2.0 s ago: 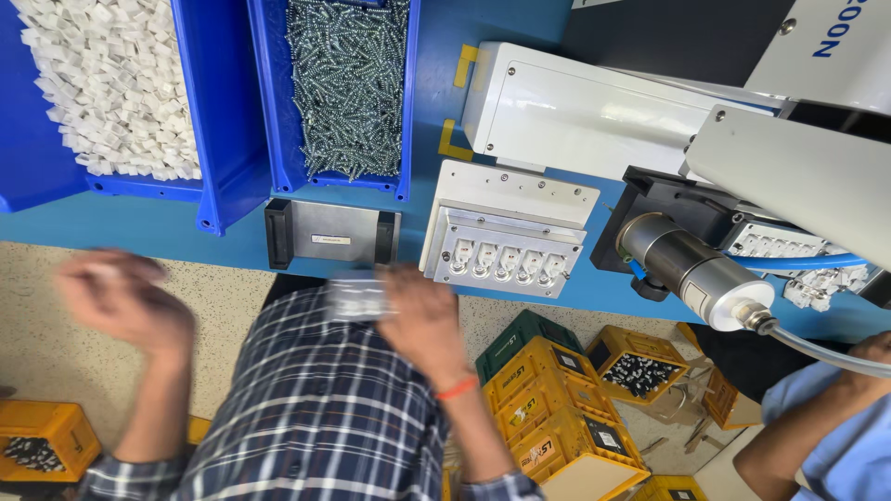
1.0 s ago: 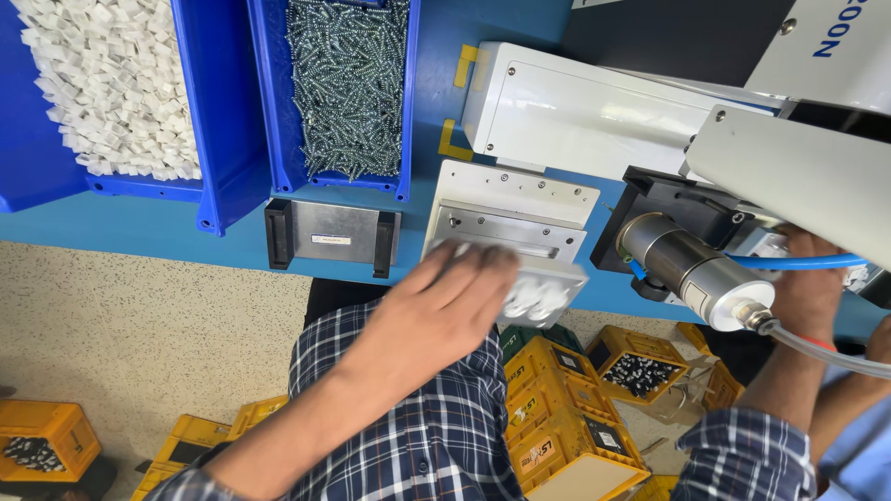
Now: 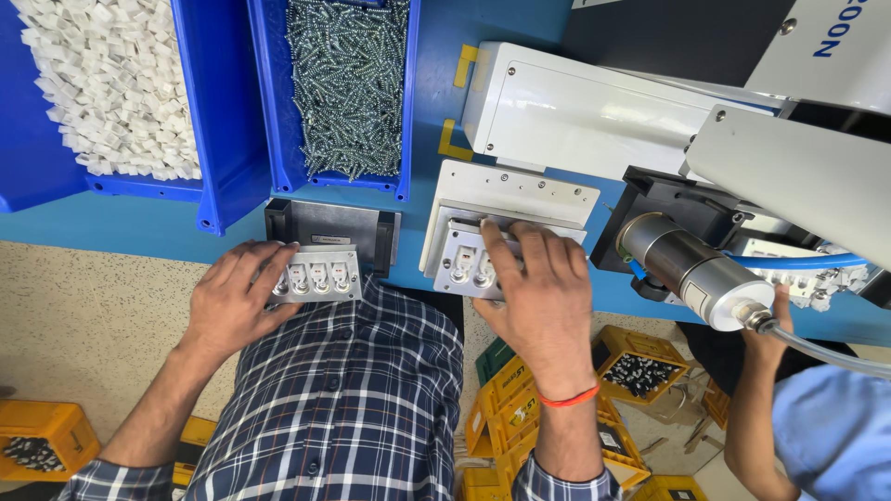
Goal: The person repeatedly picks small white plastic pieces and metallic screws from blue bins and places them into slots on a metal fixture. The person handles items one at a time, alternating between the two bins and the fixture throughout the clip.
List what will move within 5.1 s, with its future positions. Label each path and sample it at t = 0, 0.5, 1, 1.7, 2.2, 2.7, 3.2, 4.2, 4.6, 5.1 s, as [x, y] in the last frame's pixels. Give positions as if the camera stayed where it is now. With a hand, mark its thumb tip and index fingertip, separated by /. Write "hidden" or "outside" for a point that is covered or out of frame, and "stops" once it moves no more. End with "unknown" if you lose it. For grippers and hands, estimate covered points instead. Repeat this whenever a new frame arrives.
metal five-slot fixture plate: [303, 276] [323, 258] [327, 249] stops
handful of metal screws: hidden hidden hidden hidden hidden [342, 123] [311, 270] [244, 278] [247, 288] [273, 304]
left hand: [297, 302]/[290, 246] [314, 285]/[316, 231] [320, 270]/[325, 219] [316, 308]/[318, 294] [375, 143]/[376, 92] [351, 129]/[347, 120] [305, 276]/[295, 270] [231, 286]/[238, 279] [238, 289]/[247, 288] [268, 304]/[278, 303]
right hand: [481, 295]/[490, 224] [466, 300]/[495, 224] [640, 260]/[665, 243] [675, 194]/[686, 184] [661, 220]/[667, 214] [583, 322]/[580, 311] [336, 318]/[350, 286] [361, 270]/[365, 263] [357, 262]/[358, 254] [281, 317]/[284, 308]

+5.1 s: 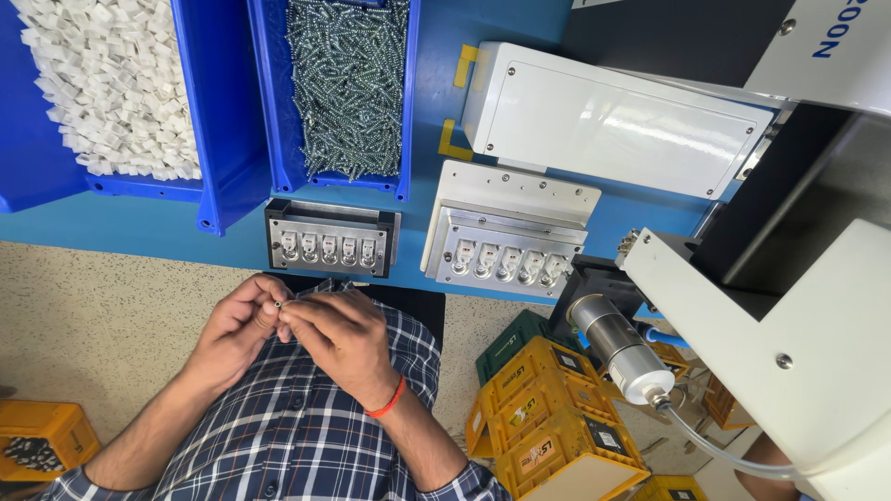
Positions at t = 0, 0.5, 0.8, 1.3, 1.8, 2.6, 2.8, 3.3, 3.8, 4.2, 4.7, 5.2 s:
handful of metal screws: [277, 305] [259, 290] [267, 295] [277, 302] [265, 296] [276, 293] [264, 279] [253, 275] [267, 284] hidden hidden hidden
left hand: [272, 306]/[282, 304] [252, 295]/[262, 290] [260, 300]/[273, 284] [276, 307]/[283, 298] [264, 303]/[275, 295] [276, 298]/[284, 293] [260, 283]/[269, 275] [254, 279]/[262, 271] [269, 283]/[280, 278] [192, 257]/[198, 249] [191, 134]/[181, 105] [113, 86]/[125, 109]
right hand: [286, 319]/[289, 309] [349, 264]/[354, 256] [328, 279]/[330, 262] [284, 316]/[287, 305] [326, 270]/[331, 261] [291, 309]/[282, 297] [291, 302]/[298, 293] [310, 256]/[312, 249] [277, 294]/[273, 281] [291, 261]/[289, 250] [282, 290]/[299, 277] [327, 299]/[338, 291]

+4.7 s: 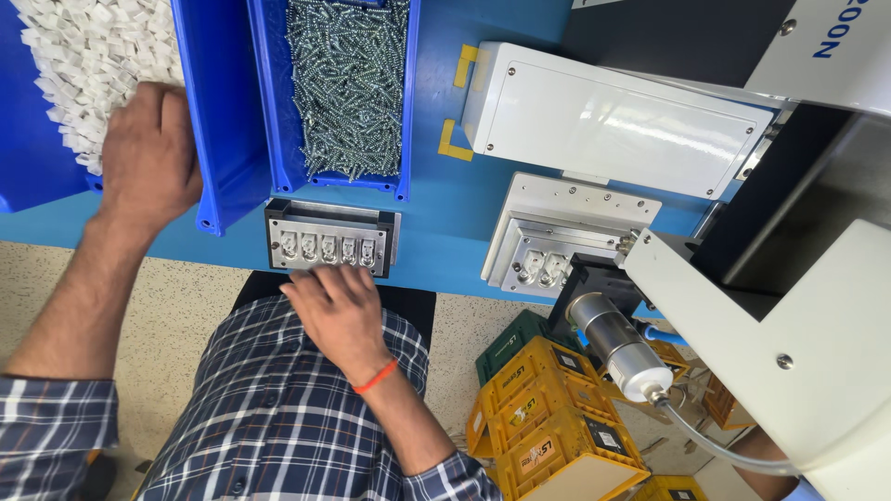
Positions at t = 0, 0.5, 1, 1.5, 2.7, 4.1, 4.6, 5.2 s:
handful of small white plastic pieces: hidden [131, 116] [194, 280] [152, 248] [210, 290] [264, 285] [295, 290] [285, 286]
left hand: [192, 135]/[181, 106] [114, 87]/[125, 111] [172, 258]/[191, 289] [139, 212]/[171, 232] [199, 267]/[218, 278] [256, 270]/[278, 270] [287, 274]/[304, 273] [283, 280]/[306, 266]
right hand: [282, 291]/[299, 278] [327, 300]/[339, 292] [227, 344]/[226, 325] [319, 289]/[318, 276] [367, 258]/[370, 246] [359, 262]/[361, 248] [312, 288]/[315, 279] [348, 261]/[347, 251]

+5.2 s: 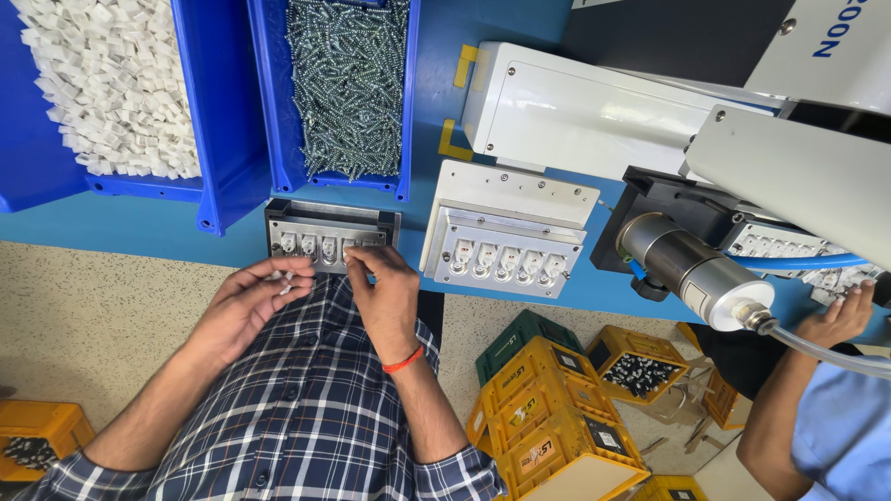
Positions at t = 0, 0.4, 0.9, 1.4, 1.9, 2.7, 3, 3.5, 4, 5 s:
handful of small white plastic pieces: [284, 284] [264, 284] [273, 283] [286, 282] [254, 273] [255, 283] [257, 277] [235, 270] [233, 278] [114, 203]
left hand: [282, 278]/[305, 264] [257, 266]/[282, 269] [266, 275]/[285, 271] [280, 277]/[297, 279] [252, 267]/[274, 255] [267, 292]/[272, 280] [270, 285]/[279, 266] [231, 257]/[254, 253] [222, 266]/[245, 271] [96, 217]/[110, 192]
right hand: [347, 259]/[347, 249] [349, 254]/[349, 246] [350, 247]/[348, 245] [298, 285]/[300, 273] [328, 251]/[327, 243] [285, 291]/[266, 276] [286, 288]/[277, 271] [308, 250]/[306, 241] [309, 243]/[306, 236] [286, 254]/[282, 243]

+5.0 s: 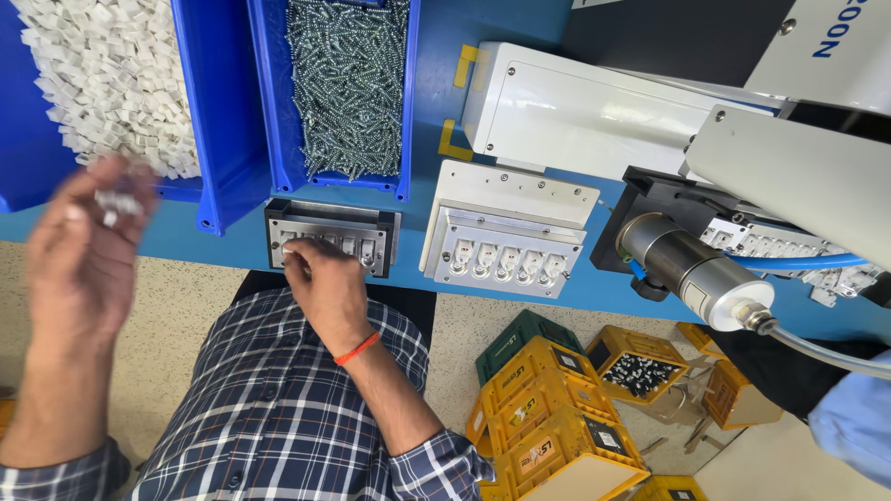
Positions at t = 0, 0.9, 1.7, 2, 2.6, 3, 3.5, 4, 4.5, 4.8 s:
metal five-slot fixture plate: [327, 246] [327, 246] [327, 246] [327, 246] [327, 246] [327, 246] [327, 246] [326, 270] [637, 300] hidden
metal five-slot fixture plate: [507, 262] [507, 262] [507, 262] [507, 262] [507, 262] [507, 262] [507, 262] [507, 262] [517, 267] [532, 280]
bunch of white switch assemblies: hidden hidden [328, 254] [274, 259] [244, 270] hidden hidden hidden hidden hidden
left hand: [97, 220]/[111, 195] [268, 260]/[266, 233] [326, 268]/[320, 247] [250, 258]/[275, 247] [216, 245]/[250, 234] [135, 233]/[154, 231] [53, 232]/[81, 220] [16, 256]/[41, 238] [501, 292]/[524, 243] [519, 272]/[539, 250]
right hand: [287, 256]/[283, 246] [287, 240]/[286, 241] [345, 263]/[350, 247] [364, 261]/[360, 247] [248, 274]/[251, 245] [150, 260]/[138, 236] [239, 293]/[216, 268] [344, 269]/[331, 239] [639, 309]/[657, 290] [678, 305]/[691, 290]

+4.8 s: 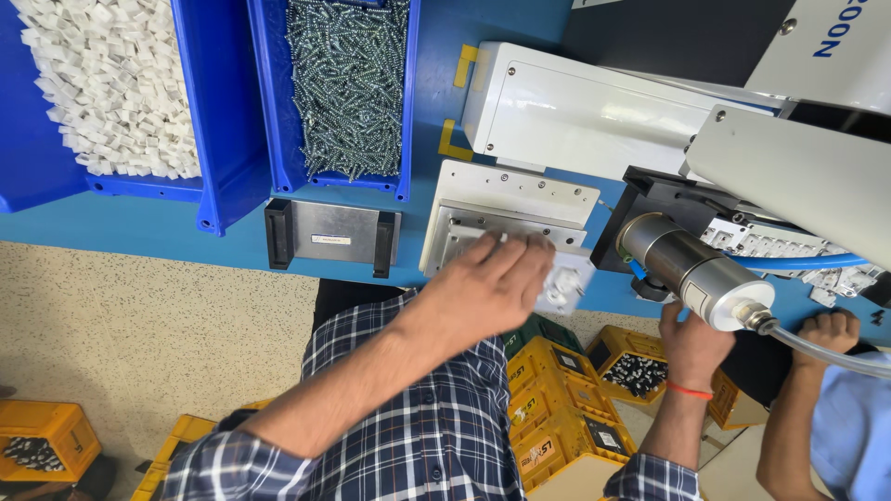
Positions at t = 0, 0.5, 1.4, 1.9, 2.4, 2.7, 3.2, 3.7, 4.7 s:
metal five-slot fixture plate: [526, 274] [325, 279] [331, 250] stops
metal five-slot fixture plate: [752, 239] [658, 250] [502, 267] [508, 261] stops
handful of metal screws: hidden hidden hidden hidden hidden hidden [335, 123] [320, 259] [273, 297]
left hand: [513, 266]/[533, 243] [335, 313]/[341, 251] [342, 276]/[347, 224] [358, 302]/[352, 273] [368, 237]/[372, 216] [367, 138]/[379, 106] [354, 130]/[352, 118] [335, 273]/[347, 269] [269, 300]/[273, 284]
right hand: [674, 301]/[687, 286] [670, 280]/[689, 248] [485, 299]/[496, 228] [633, 212]/[663, 192] [667, 196]/[691, 178] [587, 296]/[595, 285] [501, 329]/[502, 320] [384, 341]/[398, 322] [368, 264]/[372, 260]

